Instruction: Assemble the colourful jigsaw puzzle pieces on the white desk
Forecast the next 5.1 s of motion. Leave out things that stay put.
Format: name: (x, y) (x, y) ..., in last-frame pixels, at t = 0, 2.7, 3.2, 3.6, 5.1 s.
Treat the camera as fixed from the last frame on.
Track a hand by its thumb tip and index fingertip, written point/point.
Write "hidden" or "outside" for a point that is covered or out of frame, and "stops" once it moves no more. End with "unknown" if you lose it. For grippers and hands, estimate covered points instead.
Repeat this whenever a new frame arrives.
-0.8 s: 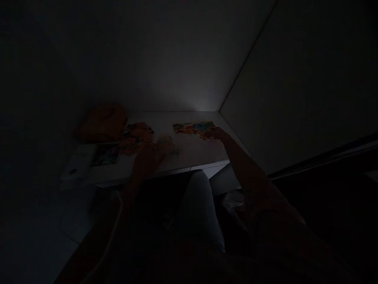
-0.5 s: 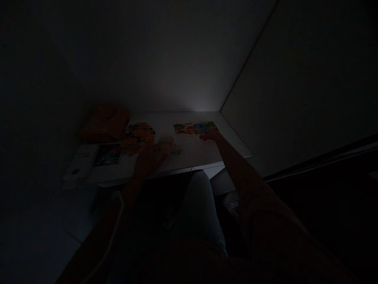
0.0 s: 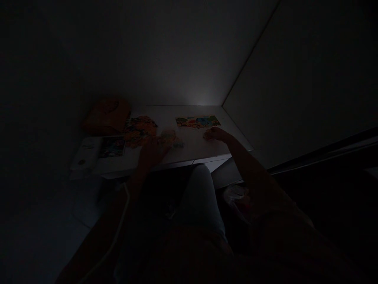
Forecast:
clear plastic bag: (169, 140) (163, 138) (168, 143) (165, 144) (161, 145)
colourful assembled jigsaw section: (197, 121) (189, 137) (191, 139) (191, 139) (194, 147)
left hand: (167, 147)/(161, 139) (157, 118)/(156, 110) (155, 123)/(155, 116) (158, 125)/(157, 115) (160, 132)/(162, 122)

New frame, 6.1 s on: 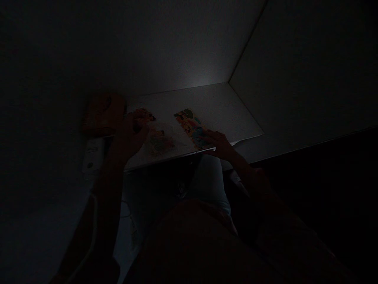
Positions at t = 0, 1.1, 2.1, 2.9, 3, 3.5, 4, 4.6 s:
clear plastic bag: (159, 140) (160, 145) (160, 141) (154, 144) (155, 144) (154, 144) (156, 145) (152, 144)
colourful assembled jigsaw section: (191, 129) (187, 126) hidden (187, 141) (187, 141) (189, 134) (184, 130) (184, 130)
green-backed chunk of jigsaw pieces: hidden hidden hidden hidden hidden hidden (196, 132) (197, 106)
left hand: (148, 126)/(143, 118) (150, 133)/(158, 136) (156, 143)/(161, 134) (154, 139)/(154, 126) (151, 138)/(151, 129) (152, 139)/(151, 133) stops
right hand: (202, 150)/(198, 138) (203, 134)/(198, 134) (169, 130)/(170, 130) (163, 127)/(155, 119) (174, 128)/(171, 121) (196, 151)/(191, 146) (198, 134)/(195, 133) (195, 102)/(199, 105)

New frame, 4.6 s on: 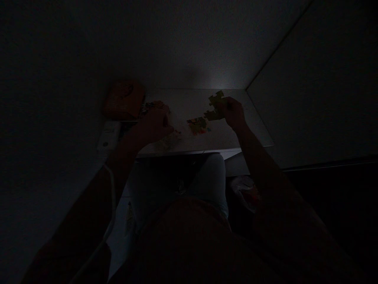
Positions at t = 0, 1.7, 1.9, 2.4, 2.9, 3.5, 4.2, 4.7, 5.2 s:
colourful assembled jigsaw section: (198, 125) (201, 140) (200, 141) (206, 125) (187, 116) (172, 127) hidden hidden hidden
small colourful jigsaw fragment: hidden hidden hidden hidden (203, 136) (203, 136) (203, 127) (169, 116) hidden
left hand: (170, 129)/(170, 123) (168, 127)/(165, 124) (167, 128)/(164, 125) (166, 128)/(165, 125) (168, 127)/(168, 121) (166, 124)/(164, 121) (169, 126)/(167, 119) (168, 126)/(169, 118) (162, 120)/(164, 110)
right hand: (215, 101)/(217, 106) (203, 149)/(200, 145) (205, 149)/(201, 148) (209, 123)/(209, 123) (188, 115)/(186, 113) (197, 122)/(187, 119) (209, 126)/(205, 125) (171, 120)/(168, 117) (167, 118)/(164, 107)

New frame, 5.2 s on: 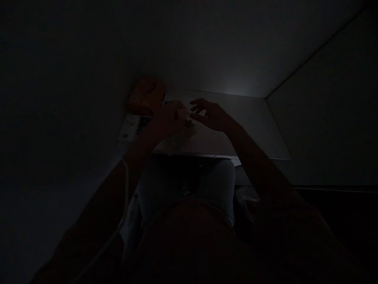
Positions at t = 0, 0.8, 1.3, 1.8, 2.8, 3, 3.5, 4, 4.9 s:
clear plastic bag: (184, 129) (194, 123) (200, 105) (180, 96) (147, 80) stops
orange-backed jigsaw piece: hidden hidden hidden hidden hidden hidden (221, 107) (223, 107) (229, 108)
orange-backed jigsaw piece: hidden hidden hidden hidden (211, 103) (222, 101) (223, 100) (229, 100) (229, 100)
left hand: (184, 119)/(186, 110) (179, 105)/(177, 94) (187, 136)/(186, 128) (190, 138)/(184, 128) (199, 126)/(190, 113) (204, 125)/(198, 109) (195, 113)/(186, 100) (199, 122)/(196, 111) (204, 106)/(199, 111)
right hand: (188, 118)/(185, 107) (205, 109)/(204, 114) (200, 78)/(203, 86) unknown

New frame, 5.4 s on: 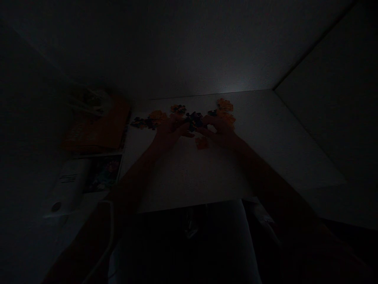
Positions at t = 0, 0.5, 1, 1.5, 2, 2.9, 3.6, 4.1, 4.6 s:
dark blue jigsaw edge piece: (193, 121) (187, 149) (181, 153) stops
dark blue jigsaw corner piece: (202, 144) (202, 142) (203, 141) (203, 158) stops
dark teal jigsaw piece: hidden (188, 125) (189, 125) (190, 121) (211, 119) (249, 115) stops
pink patterned jigsaw piece: hidden hidden hidden hidden (184, 127) (185, 120) (187, 118) (188, 120) hidden
magenta jigsaw edge piece: hidden hidden hidden hidden hidden (200, 143) (202, 141) (192, 149) (193, 149)
left hand: (191, 123)/(186, 125) (172, 113)/(171, 118) (188, 133)/(188, 126) (182, 116)/(181, 125) (186, 133)/(183, 123) (181, 113)/(179, 124) (179, 115)/(178, 121) (183, 118)/(182, 124) (194, 153)/(192, 139)
right hand: (196, 131)/(198, 131) (194, 150)/(198, 151) (201, 143)/(201, 139) (197, 138)/(200, 133) unknown

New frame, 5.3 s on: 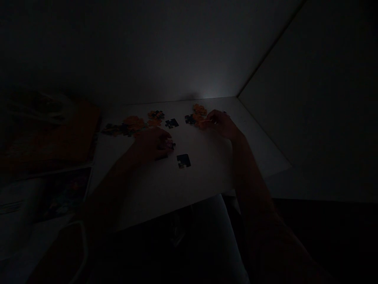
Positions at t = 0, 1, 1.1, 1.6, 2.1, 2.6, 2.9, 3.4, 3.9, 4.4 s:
magenta jigsaw edge piece: (169, 144) (166, 136) (166, 135) (165, 133) (165, 133) (167, 136) (167, 144) (169, 151) (171, 157) (171, 157)
light blue jigsaw piece: (204, 124) (185, 129) (185, 130) (183, 135) (180, 139) (184, 149) stops
orange-backed jigsaw piece: (200, 124) (200, 124) (200, 124) (200, 124) (200, 124) (200, 124) (200, 124) (196, 124) (192, 122) (164, 130)
left hand: (170, 150)/(168, 140) (166, 143)/(167, 128) (167, 143)/(167, 126) (166, 141)/(167, 124) (166, 141)/(167, 126) (168, 143)/(170, 128) (176, 151)/(174, 136) (174, 157)/(173, 152) (172, 141)/(167, 136) (172, 132)/(169, 127)
right hand: (200, 125)/(206, 122) (187, 135)/(186, 124) (186, 135)/(185, 124) (185, 138)/(182, 129) (185, 139)/(183, 126) (189, 132)/(187, 124) (204, 120)/(208, 114) (197, 130)/(200, 120) (190, 126)/(192, 111) (175, 140)/(173, 139)

